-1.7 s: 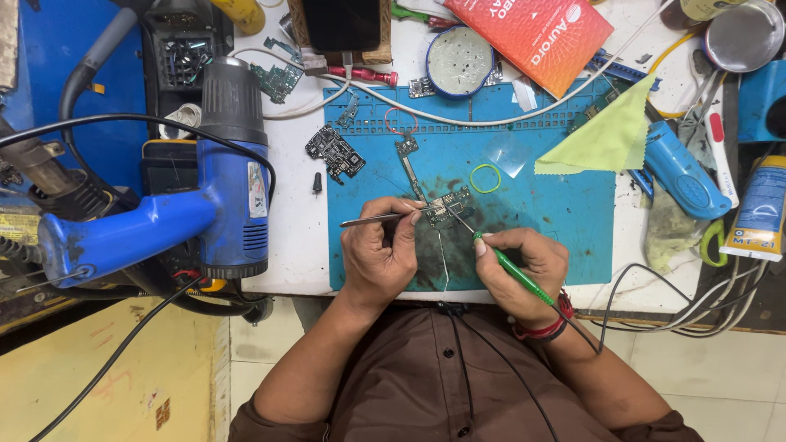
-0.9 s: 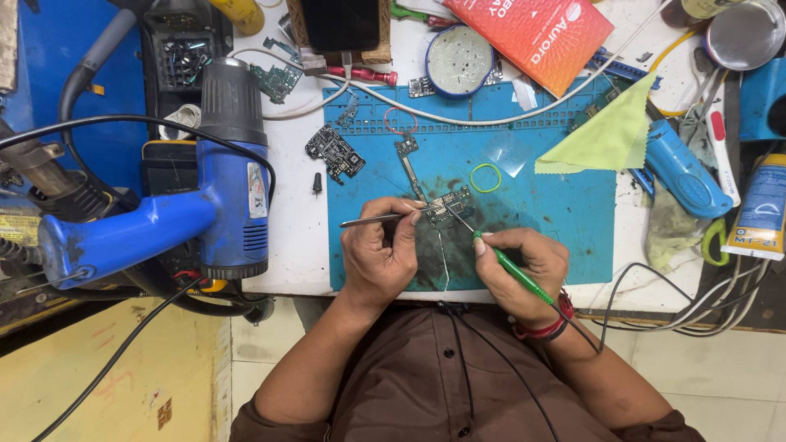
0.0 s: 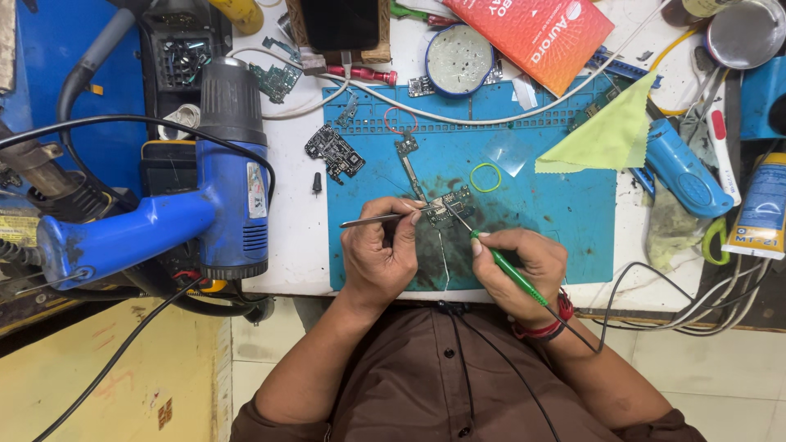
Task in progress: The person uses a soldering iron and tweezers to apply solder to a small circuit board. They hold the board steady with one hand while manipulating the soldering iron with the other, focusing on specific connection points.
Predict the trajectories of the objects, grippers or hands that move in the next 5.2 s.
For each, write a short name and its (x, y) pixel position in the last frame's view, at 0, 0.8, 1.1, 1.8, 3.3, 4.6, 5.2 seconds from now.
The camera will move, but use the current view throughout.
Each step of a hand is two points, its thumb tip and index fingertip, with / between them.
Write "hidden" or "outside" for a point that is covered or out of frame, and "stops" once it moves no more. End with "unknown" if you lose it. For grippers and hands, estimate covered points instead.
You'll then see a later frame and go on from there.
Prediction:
metal tweezers: (383, 217) (383, 218) (384, 217) (383, 218) (384, 219) (383, 214) (369, 196)
left hand: (416, 212)/(407, 205) (416, 211)/(406, 206) (417, 210)/(407, 205) (417, 212)/(408, 206) (415, 211)/(406, 204) (415, 207)/(406, 201) (402, 192)/(392, 186)
right hand: (479, 244)/(484, 238) (478, 241)/(485, 237) (479, 242)/(486, 237) (477, 242)/(484, 236) (472, 250)/(481, 246) (481, 243)/(489, 241) (499, 253)/(505, 252)

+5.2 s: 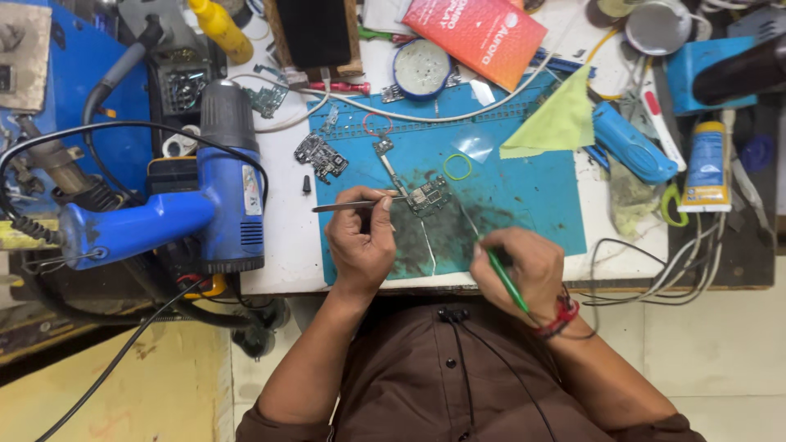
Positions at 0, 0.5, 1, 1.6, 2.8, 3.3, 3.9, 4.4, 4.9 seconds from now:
green-handled soldering iron: (499, 269) (449, 209) (458, 213) (458, 215) (506, 249) (501, 256) stops
metal tweezers: (357, 204) (345, 203) (340, 87) (351, 91) (370, 207) stops
left hand: (388, 198)/(378, 193) (374, 197)/(362, 186) (369, 81)/(363, 71) (378, 82)/(372, 73) (402, 204)/(398, 199) (404, 206)/(399, 202) (406, 204)/(400, 200) (401, 204)/(396, 200) (401, 203)/(394, 202)
right hand: (485, 248)/(490, 246) (419, 223)/(434, 178) (431, 219)/(437, 189) (429, 220)/(436, 190) (483, 233)/(488, 219) (474, 240)/(481, 237) (472, 240)/(479, 237) (468, 240)/(473, 235) (469, 239)/(471, 233)

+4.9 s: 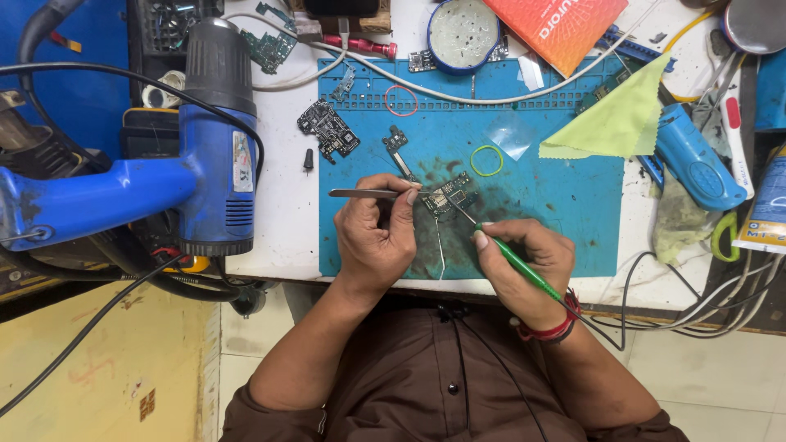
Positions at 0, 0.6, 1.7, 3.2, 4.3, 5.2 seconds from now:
metal tweezers: (378, 194) (379, 195) (380, 196) (380, 199) (367, 204) (296, 211)
left hand: (413, 188)/(405, 186) (415, 190)/(407, 186) (414, 190)/(406, 186) (415, 192)/(407, 188) (407, 198)/(396, 193) (329, 202)/(317, 189)

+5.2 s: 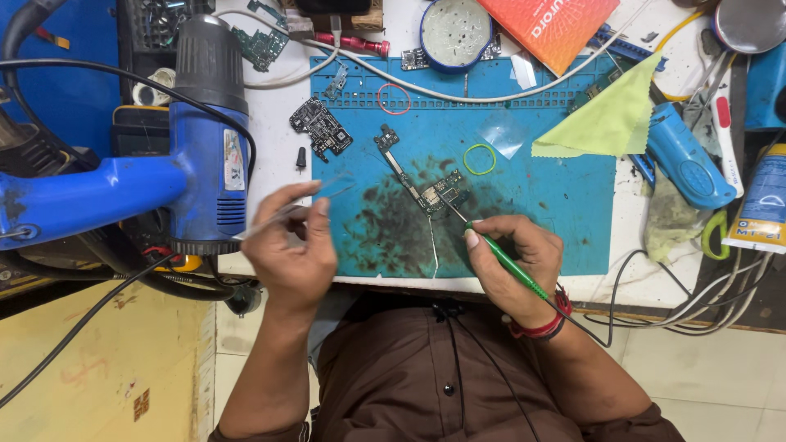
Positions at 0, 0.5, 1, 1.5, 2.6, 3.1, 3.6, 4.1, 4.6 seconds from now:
green-handled soldering iron: (501, 255) (488, 246) (556, 223) (589, 213) (446, 201) (463, 202) (514, 260) (500, 260) (498, 260)
metal tweezers: (290, 210) (328, 228) (327, 229) (337, 246) (287, 239) (325, 224) (388, 193) (390, 203) (386, 202)
L-shaped phone circuit board: (430, 196) (430, 196) (430, 196) (430, 196) (419, 184) (424, 190) (428, 200) stops
left hand: (323, 201)/(311, 187) (352, 230)/(351, 217) (354, 226)/(349, 211) (368, 227)/(361, 206) (313, 228)/(312, 208) (357, 217)/(356, 199) (419, 191)/(415, 184) (421, 196)/(416, 189) (414, 195)/(410, 191)
right hand: (473, 232)/(479, 225) (451, 241)/(456, 213) (531, 195)/(536, 186) (555, 188)/(577, 177) (422, 200)/(429, 157) (443, 196)/(445, 156) (487, 239)/(496, 227) (472, 237)/(480, 231) (471, 238)/(478, 231)

